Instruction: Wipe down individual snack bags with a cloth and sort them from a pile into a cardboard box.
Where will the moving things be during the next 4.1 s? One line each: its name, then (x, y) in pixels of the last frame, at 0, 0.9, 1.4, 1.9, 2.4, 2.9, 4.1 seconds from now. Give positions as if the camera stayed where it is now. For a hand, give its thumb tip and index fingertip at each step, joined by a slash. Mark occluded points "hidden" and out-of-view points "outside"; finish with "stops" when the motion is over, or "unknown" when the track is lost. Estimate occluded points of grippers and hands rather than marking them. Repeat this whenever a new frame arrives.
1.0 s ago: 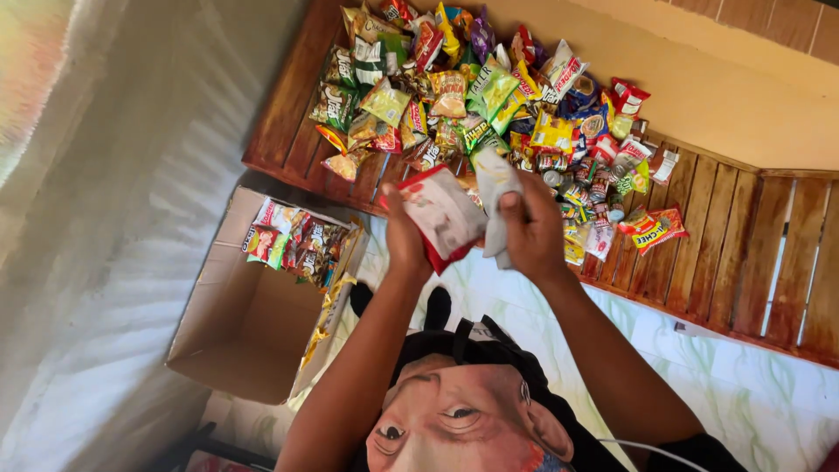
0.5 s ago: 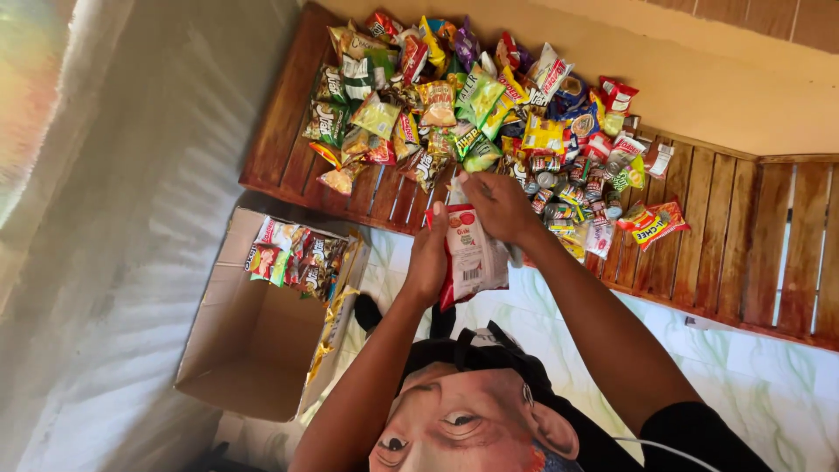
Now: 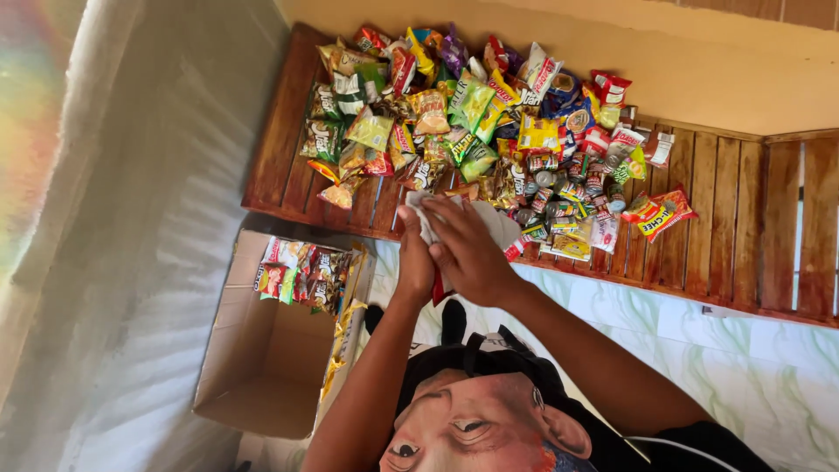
red and white snack bag: (438, 273) (414, 214) (428, 227) (460, 256) (420, 223) (418, 235) (409, 241)
light grey cloth: (482, 223) (467, 219) (458, 212) (505, 246) (483, 274) (509, 242) (426, 195)
left hand: (398, 210)/(438, 201) (367, 191)/(412, 186) (385, 193)/(433, 193) (415, 211)/(453, 228) (369, 210)/(399, 202) (379, 227)/(405, 225) (377, 230)/(395, 228)
right hand: (428, 248)/(422, 209) (438, 278)/(423, 257) (451, 244)/(434, 213) (455, 181)/(469, 201) (471, 227)/(454, 219) (458, 272)/(451, 250) (416, 220)/(422, 225)

